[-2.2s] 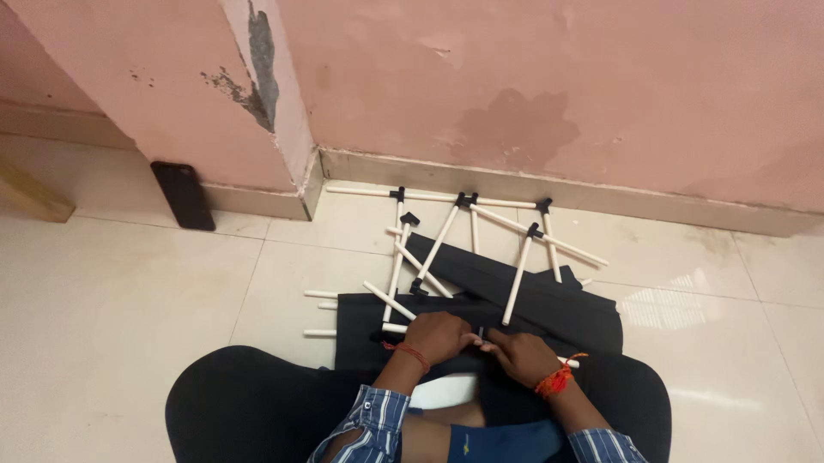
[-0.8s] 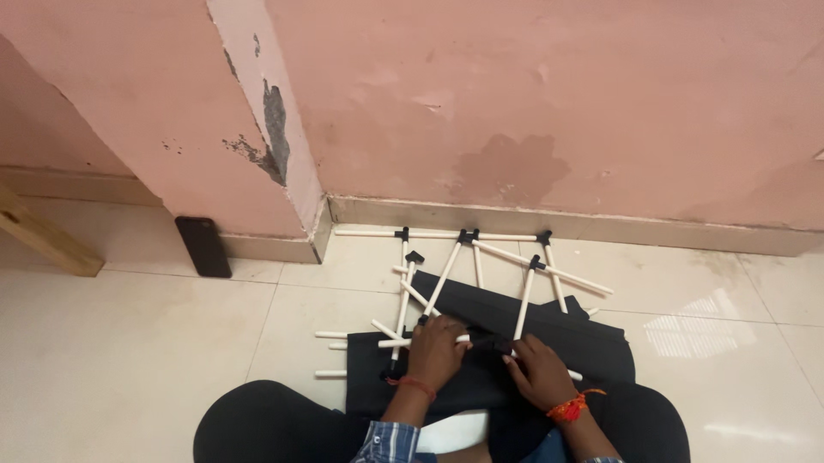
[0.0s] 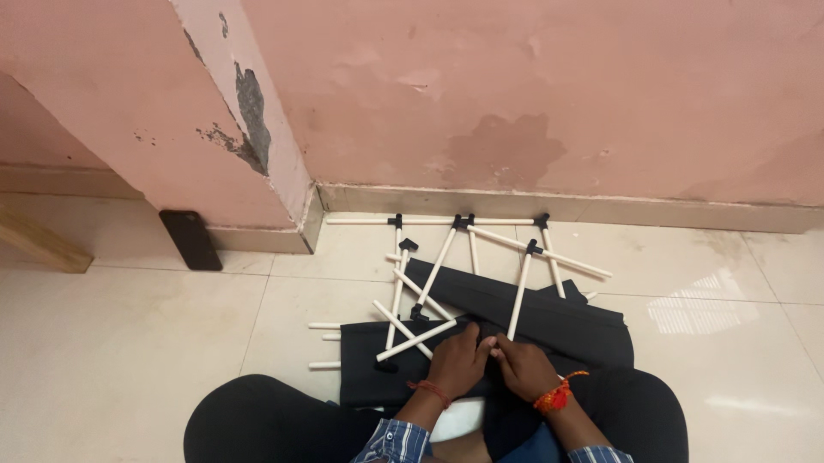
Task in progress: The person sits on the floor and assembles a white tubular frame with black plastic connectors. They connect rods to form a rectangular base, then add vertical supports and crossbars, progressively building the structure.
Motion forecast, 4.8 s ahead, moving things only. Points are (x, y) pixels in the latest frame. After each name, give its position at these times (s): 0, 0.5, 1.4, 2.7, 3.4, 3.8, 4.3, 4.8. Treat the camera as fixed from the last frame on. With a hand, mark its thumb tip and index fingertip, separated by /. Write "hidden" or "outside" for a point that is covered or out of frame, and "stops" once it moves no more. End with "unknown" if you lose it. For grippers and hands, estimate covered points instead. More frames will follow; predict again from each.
small white tube frame section with black connectors: (497, 260) (488, 256) (490, 260) (490, 260) (486, 262) (471, 264) (496, 247) (487, 235)
left hand: (494, 340)/(476, 344) (487, 331)/(478, 336) (488, 337)/(482, 325) (492, 355)/(492, 345) (496, 354)/(494, 347) (496, 355)/(492, 347) (501, 362)/(491, 328) (472, 336)/(481, 327)
right hand: (494, 350)/(498, 350) (490, 349)/(489, 344) (489, 351)/(490, 340) (507, 326)/(511, 312) (507, 326)/(505, 318) (501, 330)/(497, 327) (504, 331)/(502, 325) (511, 326)/(506, 312)

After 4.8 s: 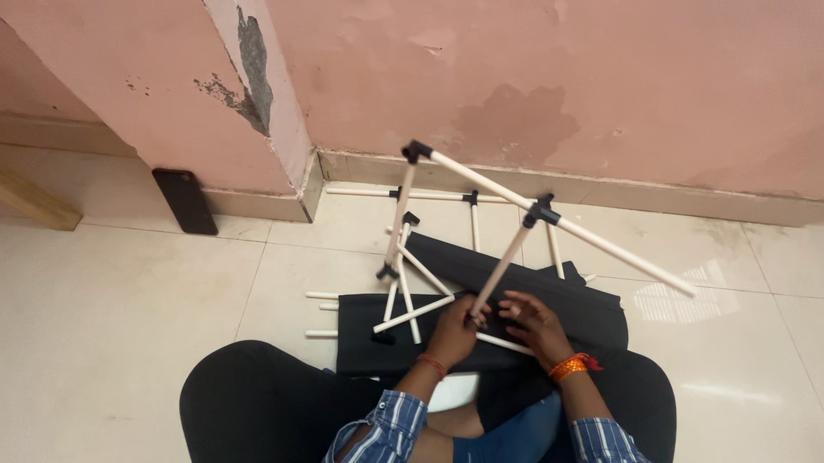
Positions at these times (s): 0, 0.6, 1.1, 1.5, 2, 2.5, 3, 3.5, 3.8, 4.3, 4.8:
small white tube frame section with black connectors: (496, 216) (501, 205) (504, 245) (524, 234) (546, 233) (583, 265) (579, 270) (566, 263) (564, 260) (577, 263) (584, 265)
left hand: (474, 318)/(484, 310) (410, 289)/(419, 271) (397, 288)/(406, 260) (408, 266)/(402, 257) (447, 273)/(408, 253) (493, 329)/(499, 318) (513, 335)/(505, 326) (513, 334)/(509, 336) (515, 333)/(507, 355) (509, 332)/(508, 320) (508, 339)/(500, 321)
right hand: (514, 310)/(509, 296) (602, 315)/(545, 280) (546, 291)/(532, 280) (549, 293)/(541, 283) (578, 304)/(548, 294) (556, 310)/(540, 293) (545, 296)/(523, 286) (536, 296)/(513, 287) (537, 298)/(515, 291) (543, 295)/(522, 285) (543, 295)/(525, 285)

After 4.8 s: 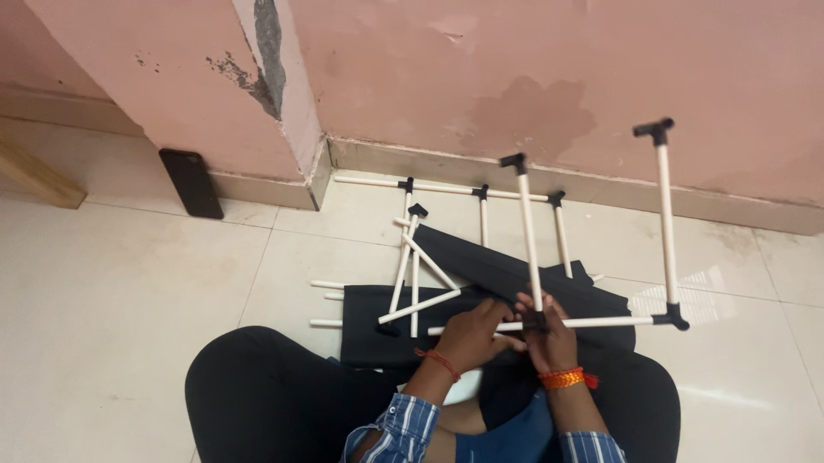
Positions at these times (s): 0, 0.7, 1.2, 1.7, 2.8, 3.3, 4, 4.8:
small white tube frame section with black connectors: (595, 270) (617, 280) (615, 287) (602, 269) (583, 256) (584, 272) (563, 298) (559, 276)
white crossbar with black end connectors: hidden hidden hidden (505, 242) (474, 235) (480, 244) (448, 247) (456, 257)
left hand: (515, 340)/(507, 322) (497, 326)/(492, 317) (534, 343)/(520, 290) (512, 317)/(505, 303) (484, 292)/(477, 299) (477, 295)/(472, 306) (460, 292)/(451, 288) (525, 352)/(523, 330)
right hand: (550, 298)/(532, 286) (568, 298)/(550, 284) (560, 305)/(534, 280) (538, 302)/(519, 318) (474, 335)/(480, 306) (473, 336)/(471, 320) (471, 346)/(477, 324) (552, 319)/(564, 306)

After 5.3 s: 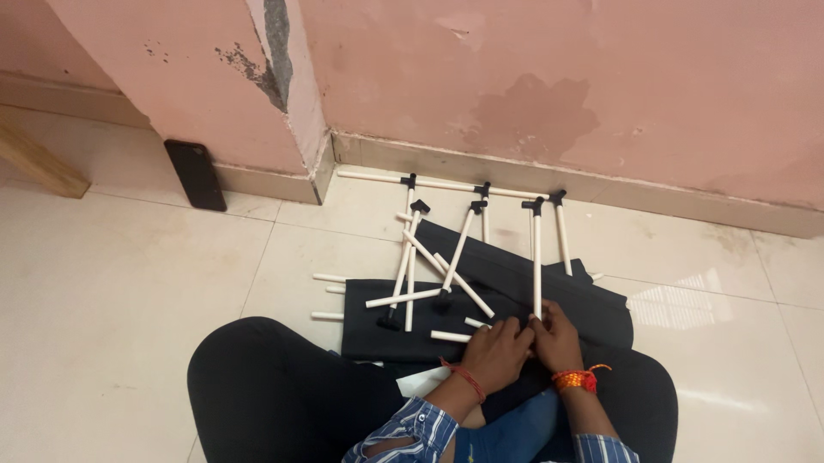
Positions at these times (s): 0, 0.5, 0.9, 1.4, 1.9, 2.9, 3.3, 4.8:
small white tube frame section with black connectors: (537, 266) (521, 268) (546, 255) (553, 258) (573, 256) (589, 248) (565, 259) hidden
white crossbar with black end connectors: (458, 252) (458, 252) (458, 252) (458, 252) (458, 252) (458, 252) (456, 250) (447, 239)
white crossbar with black end connectors: (404, 262) (404, 262) (404, 262) (404, 262) (404, 262) (404, 262) (404, 262) (414, 225)
short white rod: hidden hidden (483, 339) (487, 341) (494, 330) (495, 313) (476, 300) hidden
left hand: (529, 354)/(526, 337) (525, 360)/(521, 346) (520, 349)/(516, 332) (523, 349)/(513, 345) (509, 345)/(503, 329) (492, 323)/(490, 311) (481, 308)/(479, 291) (447, 275)/(400, 222)
right hand: (532, 316)/(537, 303) (526, 321)/(530, 300) (539, 311)/(548, 293) (545, 314)/(553, 295) (552, 310)/(565, 291) (570, 307)/(577, 291) (547, 311)/(549, 299) (486, 357)/(483, 311)

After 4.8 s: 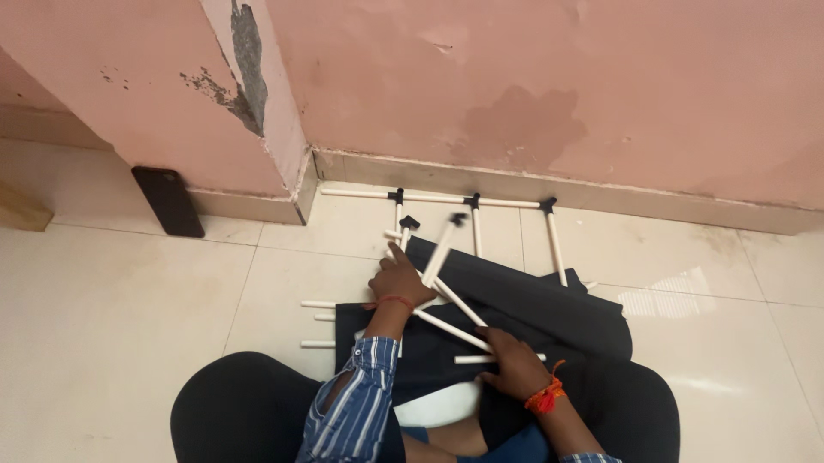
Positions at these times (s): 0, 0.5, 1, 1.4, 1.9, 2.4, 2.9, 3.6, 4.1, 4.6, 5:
ladder-shaped white tube frame: (476, 238) (476, 238) (476, 238) (476, 238) (476, 238) (476, 238) (476, 238) (476, 238) (476, 238) (491, 255) (502, 256)
white crossbar with black end connectors: (438, 257) (408, 251) hidden hidden hidden hidden hidden hidden hidden hidden hidden
black fabric shelf with rods: (519, 296) (519, 296) (519, 296) (519, 296) (518, 292) (516, 298) (516, 298) (518, 304) (502, 336) (512, 349) (510, 355)
black fabric shelf with rods: (444, 350) (444, 350) (444, 350) (444, 350) (444, 350) (444, 350) (444, 350) (444, 350) (444, 350) (462, 395) (451, 407)
left hand: (439, 295)/(388, 242) (394, 280)/(392, 254) (429, 309)/(439, 286) (422, 299)/(424, 275) (431, 289)/(440, 256) (428, 292)/(431, 271) (468, 361)/(461, 319) (449, 285)/(448, 266) (444, 351)/(438, 319) (417, 302)/(420, 294) (429, 294)/(431, 289)
right hand: (484, 379)/(479, 331) (474, 375)/(491, 307) (478, 376)/(472, 332) (463, 382)/(465, 331) (471, 372)/(451, 340) (475, 370)/(466, 338) (467, 385)/(481, 308) (464, 385)/(469, 335) (462, 388)/(467, 318) (474, 392)/(451, 329) (483, 378)/(458, 328)

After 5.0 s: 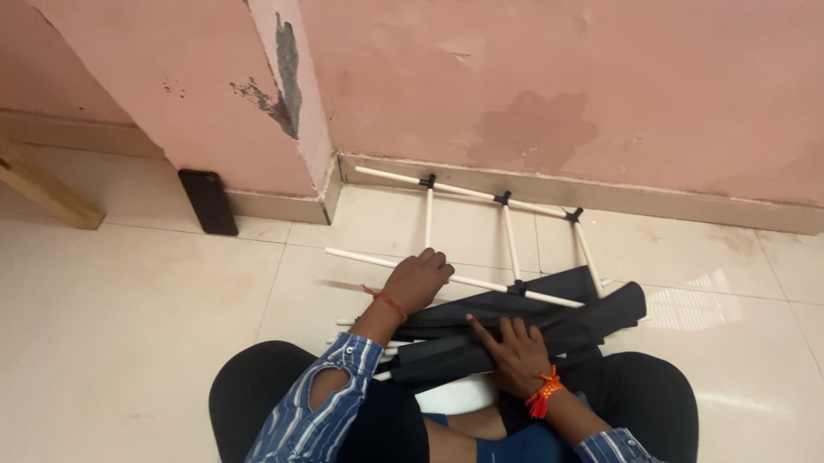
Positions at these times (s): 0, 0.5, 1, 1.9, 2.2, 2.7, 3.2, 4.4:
ladder-shaped white tube frame: (510, 243) (498, 229) (508, 206) (660, 86) (619, 41) (593, 97) (609, 92) (669, 115)
black fabric shelf with rods: (518, 334) (512, 338) (516, 280) (499, 266) stops
black fabric shelf with rods: (461, 368) (462, 367) (484, 306) (482, 286) stops
black fabric shelf with rods: (515, 302) (503, 299) (503, 259) (500, 241) stops
left hand: (442, 282)/(444, 277) (441, 261)/(438, 258) (425, 264)/(424, 255) (465, 179)/(469, 179) (449, 189)/(443, 159) (442, 216)/(438, 196) (433, 218)/(425, 218) (443, 227)/(438, 245)
right hand: (493, 361)/(469, 313) (487, 358)/(454, 325) (482, 293)/(470, 252) (599, 200)/(592, 188) (620, 191)/(602, 199) (601, 235)/(603, 239) (598, 234)/(601, 242) (619, 243)/(591, 256)

